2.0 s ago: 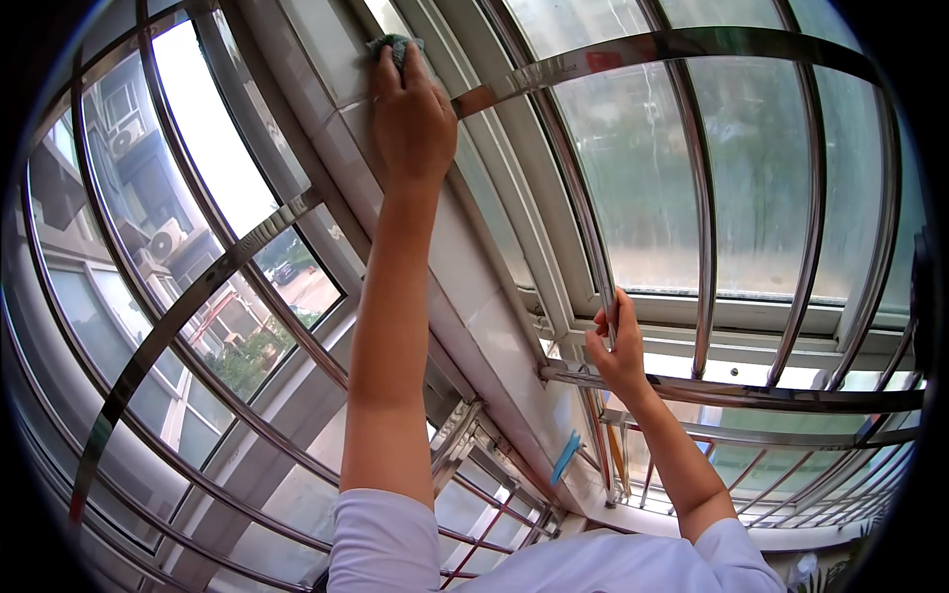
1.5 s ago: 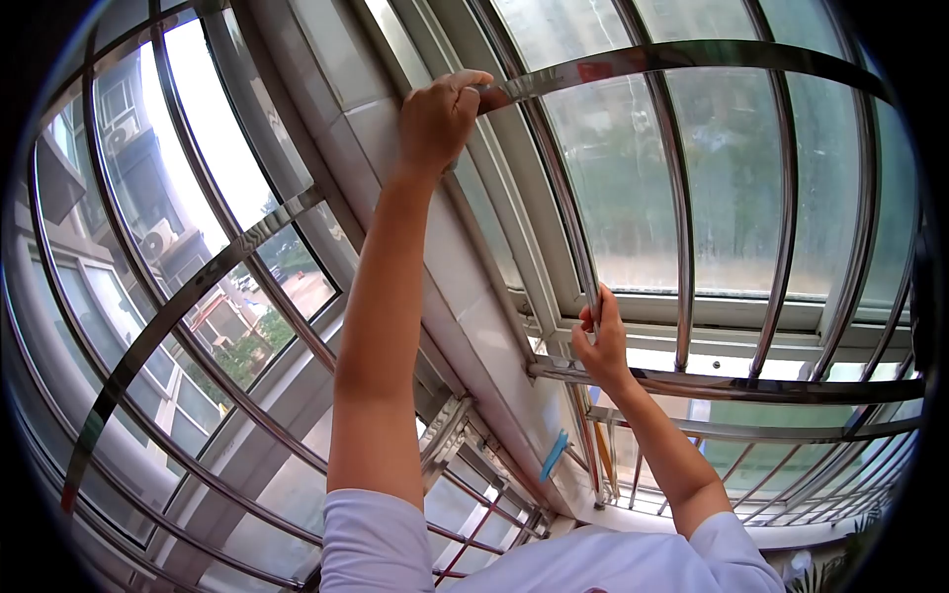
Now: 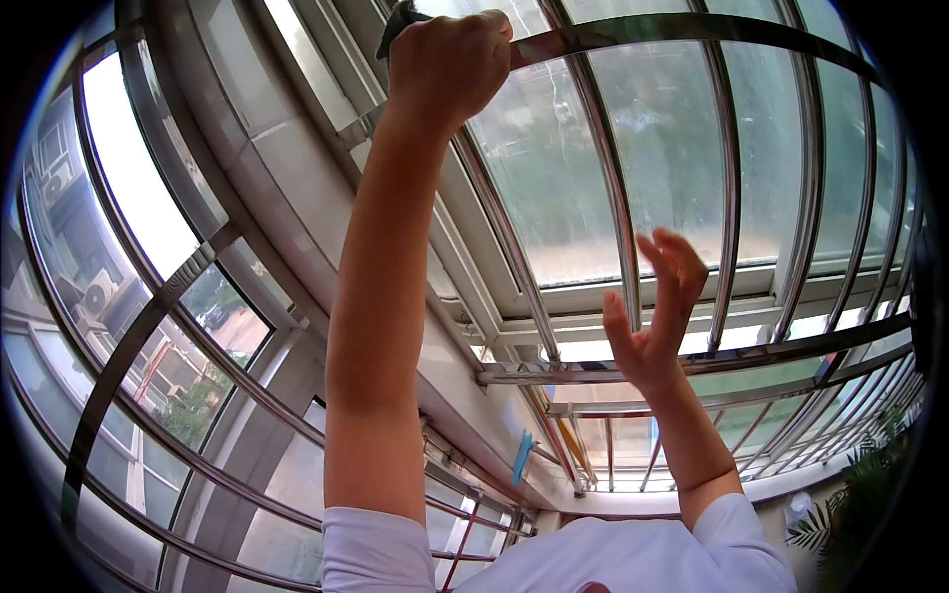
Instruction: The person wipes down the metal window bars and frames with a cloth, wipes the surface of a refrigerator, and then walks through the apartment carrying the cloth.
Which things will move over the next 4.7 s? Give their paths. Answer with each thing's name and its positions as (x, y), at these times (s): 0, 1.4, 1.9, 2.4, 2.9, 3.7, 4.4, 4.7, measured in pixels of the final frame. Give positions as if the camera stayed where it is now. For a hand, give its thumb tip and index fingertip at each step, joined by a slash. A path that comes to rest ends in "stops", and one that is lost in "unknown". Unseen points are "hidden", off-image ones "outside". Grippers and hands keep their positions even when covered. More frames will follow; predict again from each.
gray-blue cleaning cloth: (400, 25) (488, 194) (582, 335) (624, 368) (677, 406) (695, 417) (834, 359) hidden
left hand: (492, 36)/(498, 33) (537, 229)/(541, 195) (587, 355)/(593, 335) (606, 360)/(621, 333) (673, 348)/(679, 317) (695, 359)/(687, 336) (790, 379)/(808, 377) (868, 351)/(881, 352)
right hand: (609, 291)/(631, 240) (597, 242)/(604, 212) (594, 243)/(606, 214) (621, 385)/(621, 350) (680, 390)/(688, 386) (693, 416)/(704, 398) (823, 358)/(853, 351) (814, 382)/(838, 361)

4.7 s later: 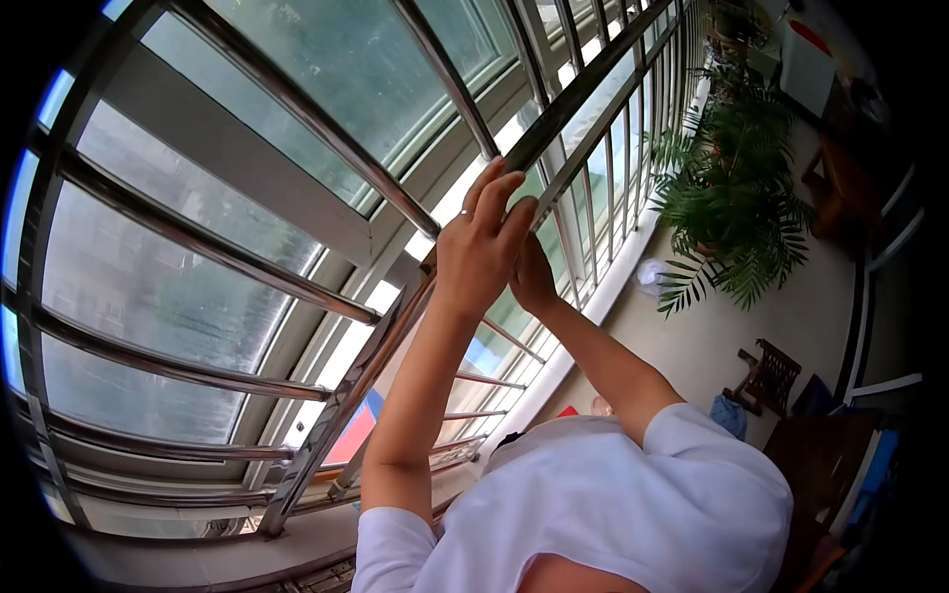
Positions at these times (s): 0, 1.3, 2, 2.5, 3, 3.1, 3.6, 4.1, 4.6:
gray-blue cleaning cloth: hidden (604, 112) (630, 118) (648, 122) (735, 264) (747, 293) (777, 422) (826, 385) (879, 287)
left hand: (506, 216)/(528, 198) (596, 108)/(606, 95) (653, 28)/(653, 19) (672, 45)/(675, 37) (722, 219)/(731, 221) (725, 245)/(733, 244) (797, 292)/(804, 292) (820, 283)/(819, 286) (827, 201)/(827, 202)
right hand: (504, 259)/(511, 218) (590, 112)/(626, 106) (614, 79)/(640, 81) (644, 111)/(641, 118) (775, 386)/(773, 403) (764, 406)/(760, 425) (792, 415)/(784, 425) (834, 395)/(831, 391) (886, 297)/(883, 294)

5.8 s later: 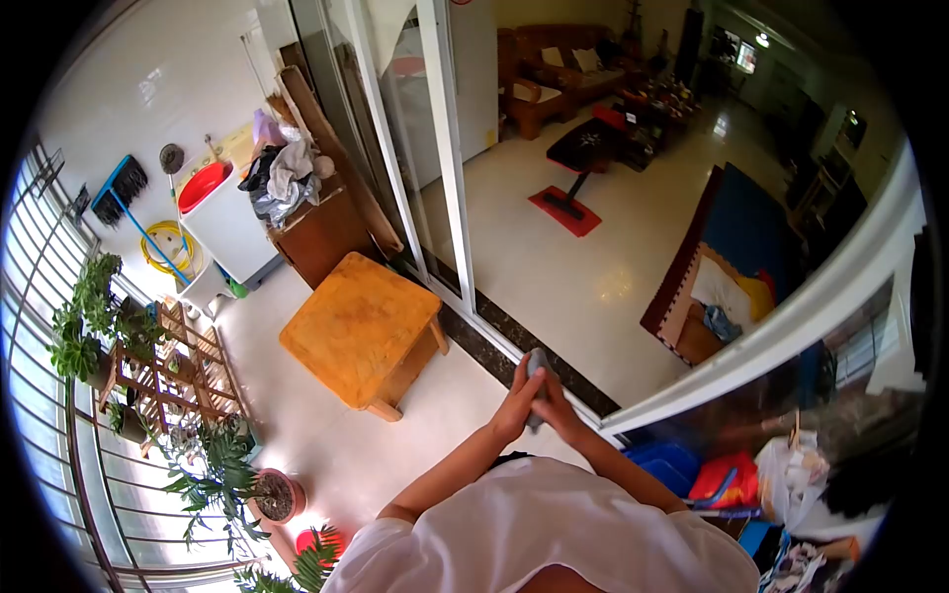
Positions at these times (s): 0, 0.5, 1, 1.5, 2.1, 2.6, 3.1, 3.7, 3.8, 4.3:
gray-blue cleaning cloth: (537, 378) (431, 165) (438, 129) (435, 83) (422, 15) outside outside outside outside outside
left hand: (534, 372)/(530, 356) (430, 161)/(419, 150) (456, 136)/(434, 123) (449, 90)/(423, 79) (434, 24)/(412, 10) (426, 13)/(398, 5) (410, 29)/(382, 28) outside outside (433, 1)/outside
right hand: (533, 403)/(537, 369) (491, 157)/(487, 146) (460, 60)/(438, 67) (452, 74)/(435, 84) unknown

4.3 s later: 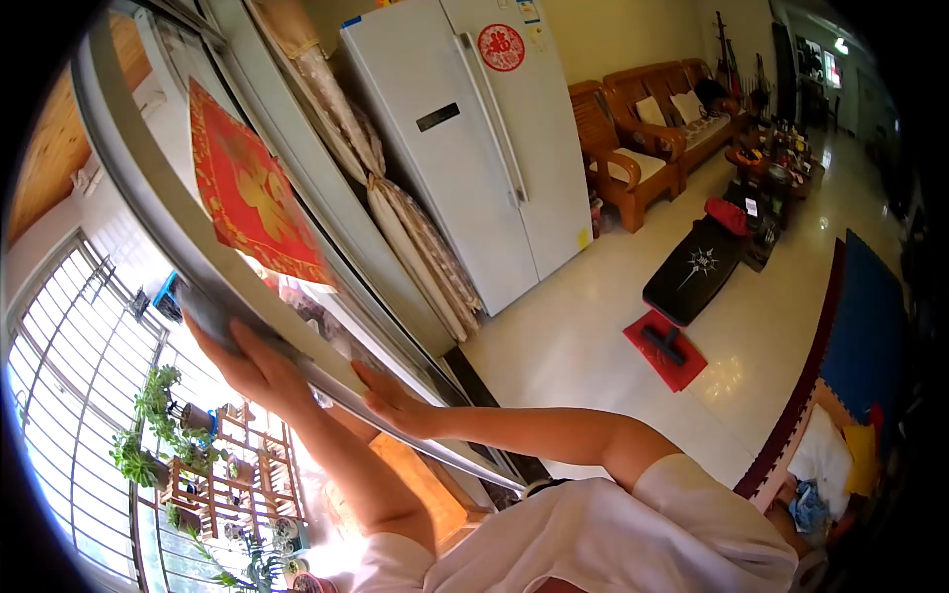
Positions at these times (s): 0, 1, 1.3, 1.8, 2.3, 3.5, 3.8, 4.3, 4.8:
gray-blue cleaning cloth: (211, 313) (563, 227) (582, 214) (556, 155) (539, 106) (537, 84) (573, 126) (688, 229) (551, 298)
left hand: (232, 321)/(186, 309) (551, 206)/(559, 207) (577, 204)/(582, 199) (549, 148)/(553, 150) (540, 109)/(534, 99) (528, 106)/(529, 102) (550, 102)/(552, 99) (610, 132)/(619, 127) (629, 170)/(642, 173)
right hand: (362, 398)/(354, 360) (583, 217)/(560, 227) (595, 204)/(587, 208) (555, 160)/(556, 151) (546, 112)/(549, 108) (538, 92)/(536, 81) (573, 131)/(576, 124) (686, 223)/(687, 232) (560, 299)/(556, 301)

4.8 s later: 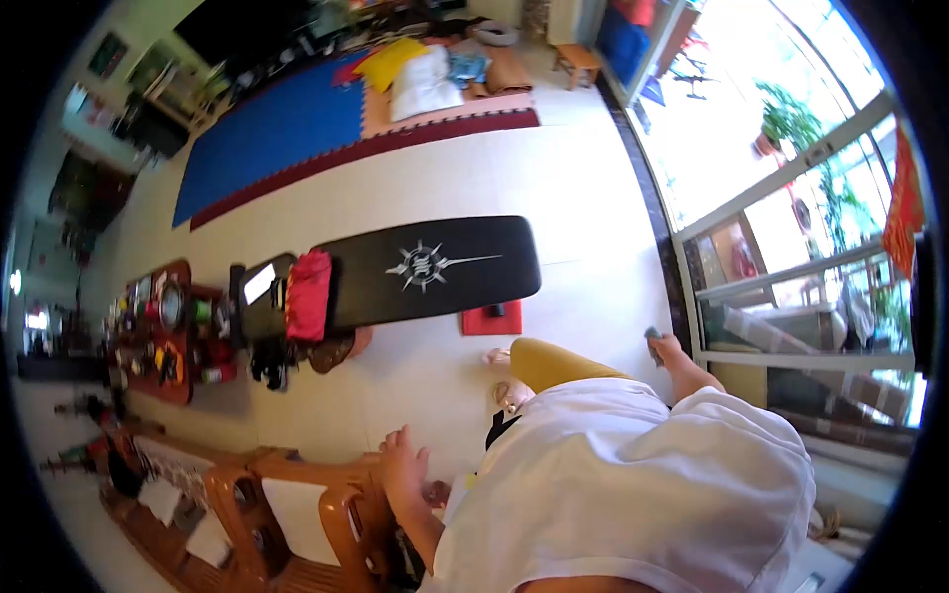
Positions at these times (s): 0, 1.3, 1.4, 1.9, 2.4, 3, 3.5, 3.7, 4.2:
gray-blue cleaning cloth: (654, 344) (712, 104) (712, 80) (764, 101) (796, 118) (777, 194) (784, 210) (798, 232) (845, 303)
left hand: (426, 449)/(405, 426) (699, 74)/(702, 69) (713, 55)/(715, 52) (753, 50)/(761, 60) (799, 77)/(803, 88) (817, 105)/(819, 106) (853, 193)/(854, 196) (865, 222)/(866, 225) (873, 286)/(873, 289)
right hand: (645, 336)/(647, 340) (715, 102)/(704, 98) (714, 73)/(702, 75) (741, 69)/(739, 68) (795, 113)/(793, 114) (786, 204)/(782, 201) (791, 222)/(786, 220) (804, 242)/(799, 241) (849, 312)/(844, 310)

